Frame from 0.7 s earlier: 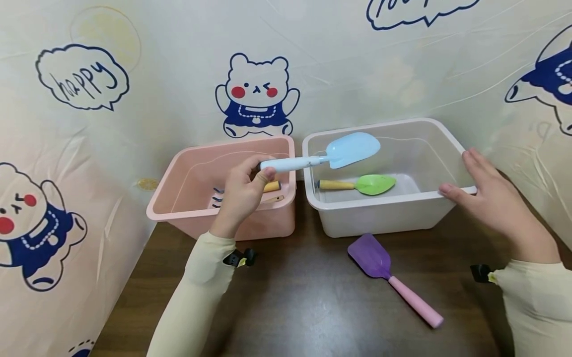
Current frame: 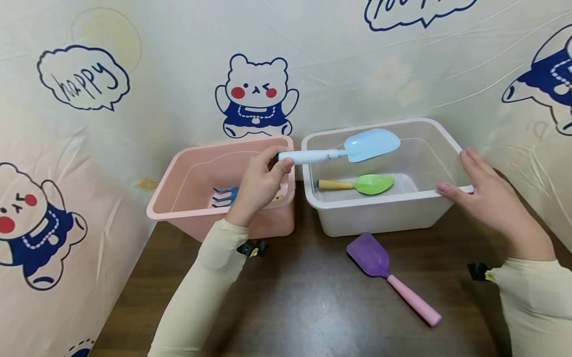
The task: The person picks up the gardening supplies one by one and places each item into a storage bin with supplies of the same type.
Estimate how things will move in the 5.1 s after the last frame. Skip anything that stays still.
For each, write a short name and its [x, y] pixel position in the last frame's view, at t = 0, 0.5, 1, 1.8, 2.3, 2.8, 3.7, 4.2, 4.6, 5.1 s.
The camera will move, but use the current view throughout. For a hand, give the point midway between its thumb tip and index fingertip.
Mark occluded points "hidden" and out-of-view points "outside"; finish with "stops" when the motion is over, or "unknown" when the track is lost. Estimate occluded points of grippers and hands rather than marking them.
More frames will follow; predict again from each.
light blue trowel: [341, 153] [352, 146] [362, 146] [365, 143] [363, 144] [366, 145] [372, 147] [373, 194] stops
left hand: [286, 157] [297, 150] [307, 148] [312, 145] [312, 144] [315, 144] [325, 145] [326, 136] [334, 149] [376, 203]

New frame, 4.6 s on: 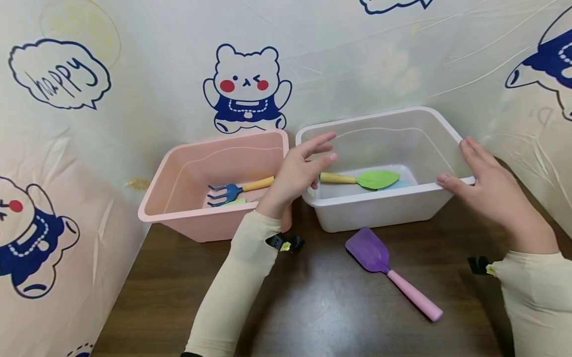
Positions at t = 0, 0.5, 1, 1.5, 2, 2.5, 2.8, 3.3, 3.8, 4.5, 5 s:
purple shovel with pink handle: [391, 273] [391, 273] [391, 273] [390, 276] [384, 275] [389, 276] [388, 276] [383, 278] [376, 274] stops
left hand: [329, 144] [374, 201] [423, 301] [412, 325] [375, 317] [402, 322] [379, 320] [338, 296] [324, 268] [328, 271] [326, 274]

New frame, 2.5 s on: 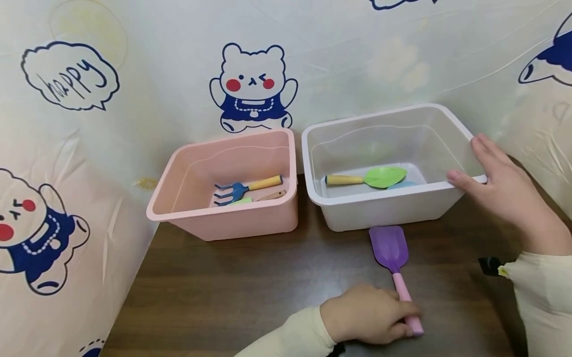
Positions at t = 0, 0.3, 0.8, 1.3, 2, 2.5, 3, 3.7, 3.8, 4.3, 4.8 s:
purple shovel with pink handle: [397, 276] [396, 276] [391, 278] [383, 273] [382, 274] [382, 275] [384, 274] [379, 270] [378, 269] [387, 247] [373, 224]
left hand: [410, 323] [386, 320] [345, 296] [331, 268] [334, 271] [332, 274] [339, 268] [337, 255] [337, 252] [332, 239] [314, 222]

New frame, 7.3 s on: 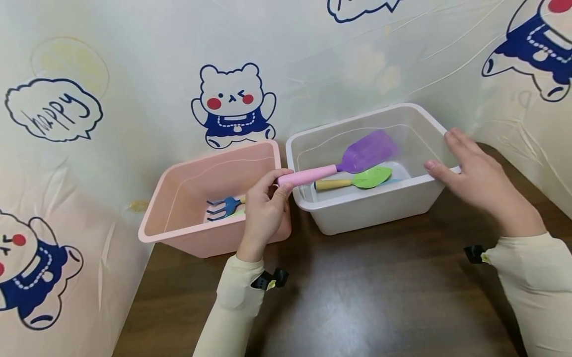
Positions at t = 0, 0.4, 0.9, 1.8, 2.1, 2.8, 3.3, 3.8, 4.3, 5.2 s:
purple shovel with pink handle: [340, 168] [347, 164] [352, 161] [352, 165] [354, 166] [360, 164] hidden hidden hidden hidden
left hand: [284, 176] [292, 171] [297, 168] [300, 165] [303, 165] [312, 161] [323, 161] [323, 199] [322, 210] [315, 229]

